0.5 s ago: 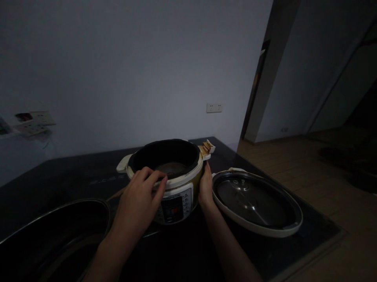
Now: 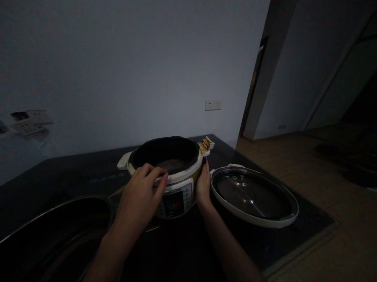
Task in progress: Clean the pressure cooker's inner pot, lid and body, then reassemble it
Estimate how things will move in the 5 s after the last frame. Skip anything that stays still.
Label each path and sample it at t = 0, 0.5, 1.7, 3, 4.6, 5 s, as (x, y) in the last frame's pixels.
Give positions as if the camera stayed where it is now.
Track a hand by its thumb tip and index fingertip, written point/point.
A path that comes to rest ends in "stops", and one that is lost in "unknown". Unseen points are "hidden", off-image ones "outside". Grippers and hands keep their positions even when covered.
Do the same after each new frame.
black scouring cloth: (203, 163) (202, 179) (163, 186) (134, 181) hidden hidden
left hand: (166, 175)/(166, 175) (166, 175)/(166, 175) (157, 203)/(155, 184) (145, 189)/(130, 180) unknown
right hand: (206, 165)/(204, 157) (205, 178)/(203, 170) (161, 218)/(143, 219) (163, 177)/(160, 171) (154, 177)/(159, 176) (162, 181)/(165, 179)

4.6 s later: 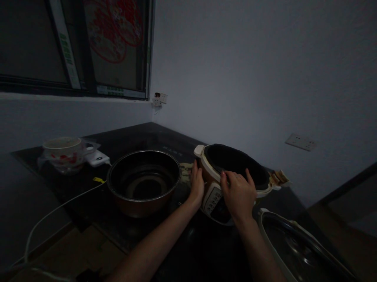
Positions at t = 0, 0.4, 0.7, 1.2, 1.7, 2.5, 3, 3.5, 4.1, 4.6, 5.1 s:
pressure cooker body: (231, 180) (230, 182) (230, 185) (230, 190) (227, 189) (223, 186) (222, 185) (221, 185) (222, 187) (222, 185) (224, 188)
right hand: (222, 173)/(222, 175) (228, 180)/(227, 180) (231, 186)/(231, 185) (247, 201)/(241, 195) (234, 196)/(234, 194) (229, 191)/(230, 191) (234, 192)/(231, 192) (234, 192)/(232, 193) (233, 190)/(231, 194) stops

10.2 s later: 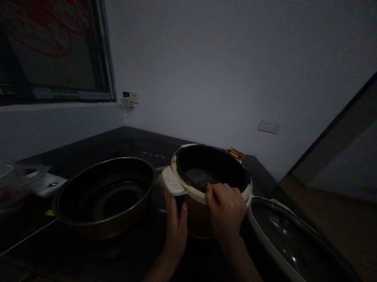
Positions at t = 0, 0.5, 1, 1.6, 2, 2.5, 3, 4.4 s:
pressure cooker body: (207, 188) (205, 182) (216, 196) (211, 184) (206, 184) (206, 188) (209, 196) (211, 195)
black scouring cloth: hidden hidden (242, 265) (250, 233) (270, 207) (242, 203) (236, 197) (238, 213)
left hand: (183, 202)/(170, 186) (191, 222)/(178, 196) (227, 270)/(241, 253) (244, 186)/(240, 175) (239, 187)/(230, 178) (235, 194)/(227, 183) (229, 204)/(222, 189) (207, 193)/(204, 198)
right hand: (210, 183)/(208, 195) (177, 174)/(184, 178) (238, 276)/(245, 240) (258, 239)/(250, 228) (275, 217)/(268, 203) (240, 216)/(240, 196) (241, 198)/(240, 185) (241, 204)/(241, 193)

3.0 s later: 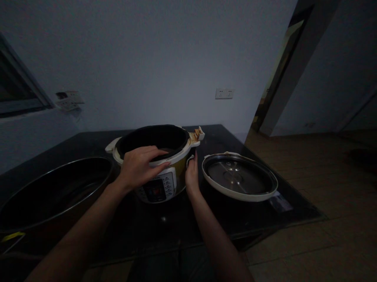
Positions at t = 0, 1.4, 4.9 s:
black scouring cloth: (190, 159) (193, 170) hidden
left hand: (169, 163)/(167, 155) (147, 160)/(147, 165) (142, 158)/(143, 164)
right hand: (192, 157)/(194, 149) (193, 162)/(196, 155) (198, 142)/(190, 142)

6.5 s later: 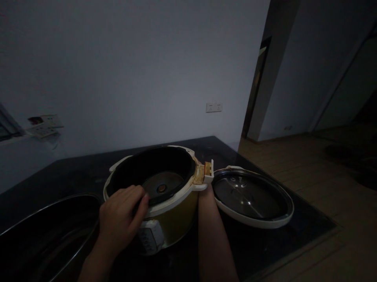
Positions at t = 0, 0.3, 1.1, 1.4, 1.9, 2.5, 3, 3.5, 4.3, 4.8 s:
pressure cooker body: (154, 196) (154, 197) (156, 196) (156, 196) (158, 195) (157, 192) (161, 185) (159, 185) (159, 190) (158, 190)
black scouring cloth: hidden hidden hidden (193, 202) (195, 200) (186, 216) (191, 191) (185, 205) (194, 191) hidden
left hand: (146, 195)/(144, 205) (145, 195)/(143, 205) (144, 195)/(144, 204) (143, 196)/(144, 203) (145, 195)/(144, 206) (148, 191)/(146, 206) (164, 178)/(163, 189) (168, 176)/(169, 185) (176, 176)/(174, 183) (175, 177)/(173, 185)

